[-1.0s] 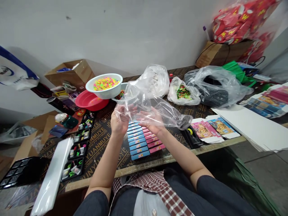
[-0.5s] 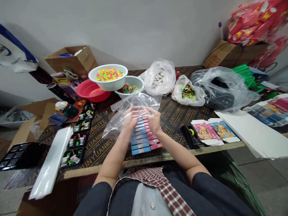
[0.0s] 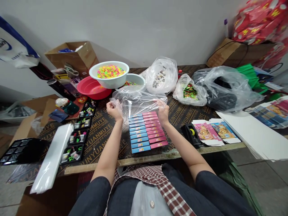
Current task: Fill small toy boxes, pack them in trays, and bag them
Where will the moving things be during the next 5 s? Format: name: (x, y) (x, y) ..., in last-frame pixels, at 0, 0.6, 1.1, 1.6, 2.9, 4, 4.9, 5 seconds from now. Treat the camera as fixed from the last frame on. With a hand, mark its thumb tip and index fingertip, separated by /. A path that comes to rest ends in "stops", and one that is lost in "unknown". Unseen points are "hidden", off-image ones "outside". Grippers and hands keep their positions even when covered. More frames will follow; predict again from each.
clear plastic bag: (139, 104) (141, 101) (145, 112) (147, 119) (150, 153) (149, 131) (154, 129) (154, 133)
display tray of blue and pink toy boxes: (147, 132) (147, 132) (148, 136) (149, 140) (149, 138) (149, 141) (152, 145) (153, 151)
left hand: (117, 99)/(116, 101) (121, 104)/(118, 104) (131, 120)/(130, 125) (130, 132)/(126, 135) (128, 180)/(130, 177) (127, 116)/(121, 119) (137, 133)/(123, 115) (135, 128)/(131, 119)
right hand: (158, 101)/(152, 101) (156, 102)/(157, 107) (153, 114)/(154, 122) (158, 130)/(162, 132) (179, 173)/(177, 173) (174, 105)/(176, 113) (187, 213)/(174, 181) unknown

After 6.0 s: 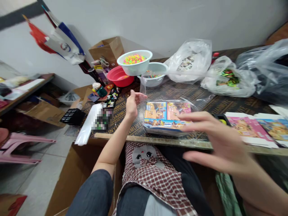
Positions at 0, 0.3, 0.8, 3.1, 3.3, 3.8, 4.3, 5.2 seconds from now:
clear plastic bag: (170, 109) (172, 105) (172, 105) (163, 109) (167, 111) (172, 112) (167, 111) (174, 120)
left hand: (136, 90)/(143, 94) (156, 105)/(145, 85) (138, 86)/(139, 88) (159, 139)/(156, 124) (167, 133)/(171, 127) (168, 126)/(167, 127) (164, 126)/(161, 106) (162, 122)/(161, 121)
right hand: (172, 149)/(169, 126) (169, 133)/(170, 134) (156, 111)/(157, 107) (176, 103)/(178, 87) (162, 95)/(176, 67) (174, 78)/(171, 71) (169, 81)/(171, 87) (167, 135)/(165, 136)

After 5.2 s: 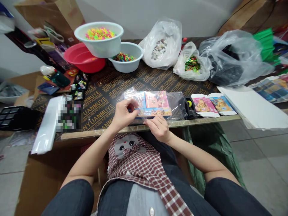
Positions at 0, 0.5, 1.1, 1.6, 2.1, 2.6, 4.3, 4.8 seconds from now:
clear plastic bag: (151, 106) (147, 107) (142, 102) (143, 101) (143, 101) (142, 99) (127, 124) (96, 163)
display tray of blue and pink toy boxes: (148, 105) (148, 105) (148, 105) (148, 105) (148, 105) (146, 98) (104, 131) (84, 169)
left hand: (139, 109)/(138, 109) (123, 119)/(120, 123) (121, 112)/(118, 114) (122, 112)/(119, 113) (125, 109)/(123, 109) (126, 108)/(124, 108) (94, 127)/(103, 119) unknown
right hand: (145, 122)/(144, 123) (145, 122)/(144, 124) (148, 133)/(153, 131) (161, 112)/(158, 116) (163, 109)/(167, 115) (174, 103)/(169, 106) unknown

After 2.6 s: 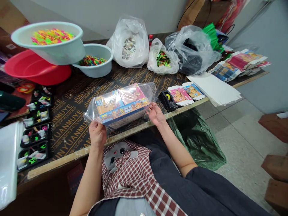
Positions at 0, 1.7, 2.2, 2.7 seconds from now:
clear plastic bag: (122, 105) (110, 137) (87, 189) outside
display tray of blue and pink toy boxes: (122, 105) (79, 159) (72, 203) outside
left hand: (105, 119)/(104, 119) (69, 152)/(81, 138) unknown

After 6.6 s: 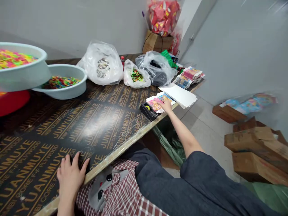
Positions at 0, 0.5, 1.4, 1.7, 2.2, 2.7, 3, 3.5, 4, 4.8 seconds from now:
small stack of flat pink cartons: (156, 104) (156, 104) (157, 83) (87, 134) (76, 147) (72, 150) (76, 151) (77, 150) (78, 146) (78, 146)
pink toy carton: hidden hidden (157, 83) (85, 135) (59, 159) (60, 153) (61, 148) (65, 150) (107, 137) (118, 137)
left hand: (85, 157)/(78, 152) (85, 156)/(76, 152) (85, 156)/(81, 153) (88, 140)/(83, 138) (41, 162)/(64, 149) (62, 157)/(72, 149) (73, 155)/(76, 139) (72, 152)/(75, 140) (103, 142)/(104, 135) (113, 138)/(112, 137)
right hand: (158, 102)/(161, 102) (157, 109)/(165, 102) (159, 90)/(165, 86) (95, 132)/(100, 128) (68, 154)/(76, 147) (62, 164)/(65, 152) (62, 150)/(68, 136) (70, 134)/(65, 126) (108, 132)/(109, 132) (121, 136)/(121, 135)

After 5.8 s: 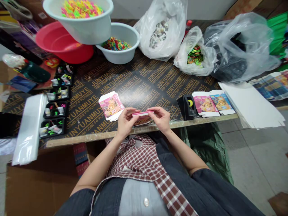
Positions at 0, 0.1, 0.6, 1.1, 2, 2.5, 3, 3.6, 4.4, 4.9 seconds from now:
pink toy carton: (143, 117) (143, 118) (146, 116) (153, 115) (151, 116) (149, 116) (152, 115) (132, 116) (127, 118) (125, 119)
black compartment tray of small toys: (52, 128) (52, 128) (52, 128) (52, 128) (52, 128) (52, 128) (52, 128) (52, 128) (51, 130) (133, 98)
left hand: (141, 115)/(137, 111) (140, 115)/(138, 114) (142, 119)/(142, 118) (149, 115)/(155, 111) (147, 115)/(152, 111) (145, 116)/(151, 113) (149, 114)/(153, 113) (133, 117)/(133, 111) unknown
right hand: (148, 112)/(148, 110) (148, 112)/(148, 113) (151, 122)/(149, 115) (193, 112)/(193, 114) (197, 118)/(196, 121) (155, 114)/(149, 116) (169, 103)/(162, 113) (83, 109)/(81, 102) (59, 136)/(44, 122) (134, 108)/(125, 88)

